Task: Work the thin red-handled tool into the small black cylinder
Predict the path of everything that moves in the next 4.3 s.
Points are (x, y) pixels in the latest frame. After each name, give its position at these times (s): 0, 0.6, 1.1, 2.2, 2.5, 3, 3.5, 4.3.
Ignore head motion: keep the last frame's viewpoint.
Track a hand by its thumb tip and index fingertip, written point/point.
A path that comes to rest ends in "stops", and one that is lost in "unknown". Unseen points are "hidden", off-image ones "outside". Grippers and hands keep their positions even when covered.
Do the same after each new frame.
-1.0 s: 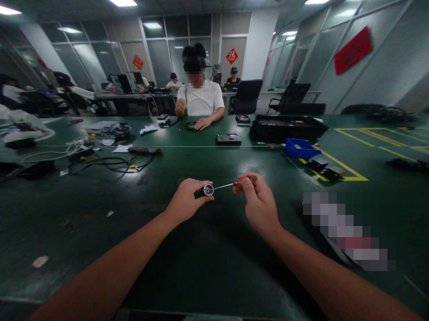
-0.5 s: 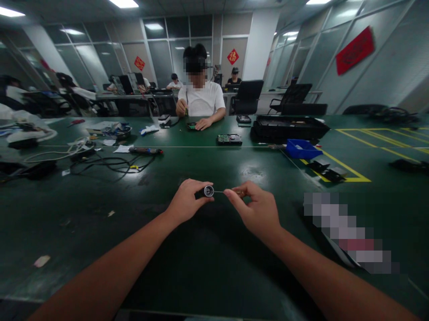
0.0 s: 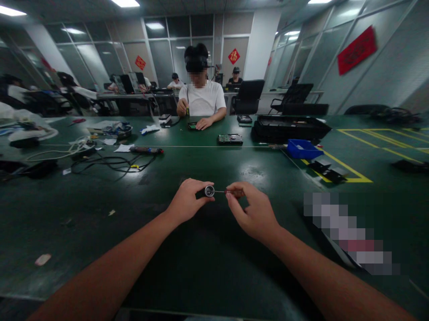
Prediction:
thin red-handled screwdriver: (229, 191) (236, 186) (233, 186) (229, 192) (227, 194) (230, 194) (237, 187) (236, 186)
right hand: (229, 196)/(227, 192) (245, 175)/(240, 180) (237, 184)/(233, 182) (228, 192)/(225, 185) (230, 193)/(224, 185) (233, 191)/(227, 185) (246, 175)/(241, 181) (243, 181)/(237, 182)

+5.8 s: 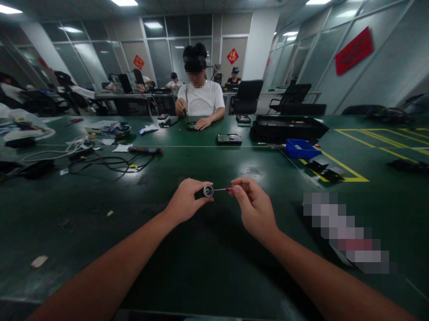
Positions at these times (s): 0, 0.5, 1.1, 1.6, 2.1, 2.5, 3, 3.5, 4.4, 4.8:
thin red-handled screwdriver: (230, 188) (237, 185) (234, 193) (234, 194) (230, 189) (235, 186) (233, 187) (236, 188) (243, 182) (237, 186)
small round cylinder insert: (208, 191) (210, 191) (210, 193) (209, 192) (209, 193) (209, 192) (210, 194) (211, 196) (234, 197) (233, 195)
right hand: (235, 186)/(231, 183) (246, 177)/(239, 180) (227, 189)/(241, 201) (226, 194)/(231, 196) (236, 187)/(231, 178) (244, 174)/(239, 181) (238, 182)/(234, 184) (239, 181)/(236, 185) (234, 182)/(234, 176) (235, 190)/(231, 185)

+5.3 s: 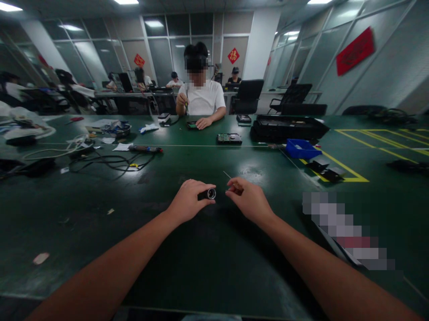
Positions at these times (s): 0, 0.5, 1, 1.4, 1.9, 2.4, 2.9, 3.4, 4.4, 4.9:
small black cylinder with silver rim: (208, 193) (211, 199) (211, 201) (212, 203) (208, 191) stops
thin red-handled screwdriver: (233, 180) (226, 178) (227, 180) (227, 181) (236, 186) (233, 187) (236, 189) (230, 189) stops
small round cylinder insert: (230, 189) hidden hidden hidden (210, 190) stops
left hand: (213, 201)/(216, 187) (221, 208)/(224, 194) (219, 210)/(223, 196) (220, 210)/(224, 197) (214, 198)/(215, 184) stops
right hand: (229, 192)/(227, 187) (220, 196)/(220, 189) (220, 199)/(220, 187) (220, 201)/(220, 188) (234, 186)/(230, 180) (236, 187)/(234, 182) (229, 188)/(237, 196) (229, 192)/(226, 190) (232, 184)/(231, 184) (232, 188)/(229, 186)

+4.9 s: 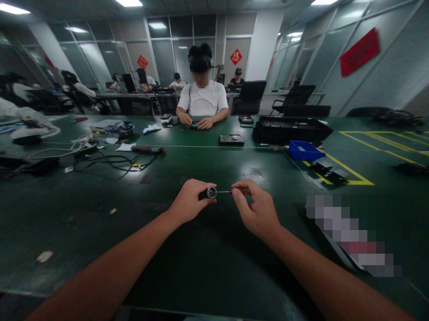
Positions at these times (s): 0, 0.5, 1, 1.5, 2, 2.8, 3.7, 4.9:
right hand: (235, 190)/(232, 188) (234, 191)/(228, 190) (248, 176)/(241, 181) (241, 184)/(236, 183) (236, 191)/(231, 189) (244, 179)/(240, 181) (235, 191)/(229, 192) (231, 190)/(236, 195)

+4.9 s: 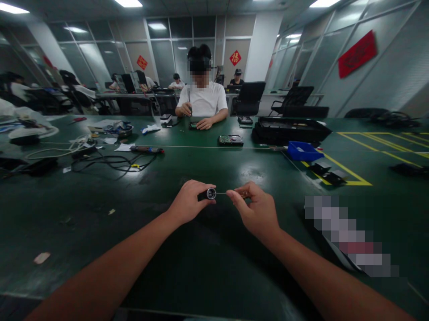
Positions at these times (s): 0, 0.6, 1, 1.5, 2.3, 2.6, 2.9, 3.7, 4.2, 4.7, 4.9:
right hand: (230, 191)/(235, 195) (246, 175)/(241, 181) (241, 181)/(237, 182) (230, 188)/(241, 200) (239, 182)/(235, 181) (246, 175)/(241, 180) (242, 181)/(237, 183) (228, 192)/(232, 194) (236, 185)/(232, 183) (246, 178)/(240, 181) (242, 182)/(237, 183)

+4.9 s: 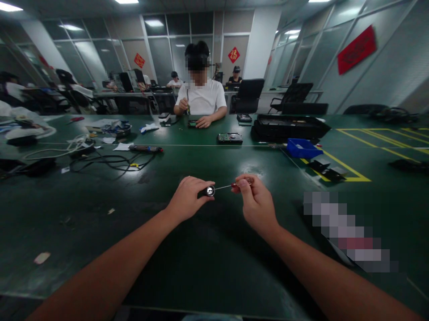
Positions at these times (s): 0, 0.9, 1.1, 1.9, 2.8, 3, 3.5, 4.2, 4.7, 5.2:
thin red-handled screwdriver: (235, 185) (231, 188) (231, 188) (235, 182) (218, 203) (217, 205) (214, 211) (227, 196) (228, 190) (233, 183)
small round cylinder insert: (210, 190) (211, 195) (212, 196) (203, 208) (203, 208) (203, 208) (205, 210) (215, 193) (212, 191) (209, 189)
left hand: (213, 197)/(216, 184) (213, 202)/(217, 189) (211, 203)/(216, 189) (212, 197)/(214, 184) (209, 195)/(211, 185) (207, 194)/(209, 183) (207, 193)/(208, 181) (212, 196)/(215, 185) (217, 203)/(220, 190) (212, 195)/(215, 183)
right hand: (241, 179)/(236, 180) (233, 185)/(229, 186) (232, 184)/(229, 185) (235, 183)/(231, 183) (212, 208)/(210, 202) (210, 206)/(210, 205) (209, 215)/(203, 211) (216, 196)/(213, 194) (218, 193)/(219, 186) (228, 185)/(223, 181)

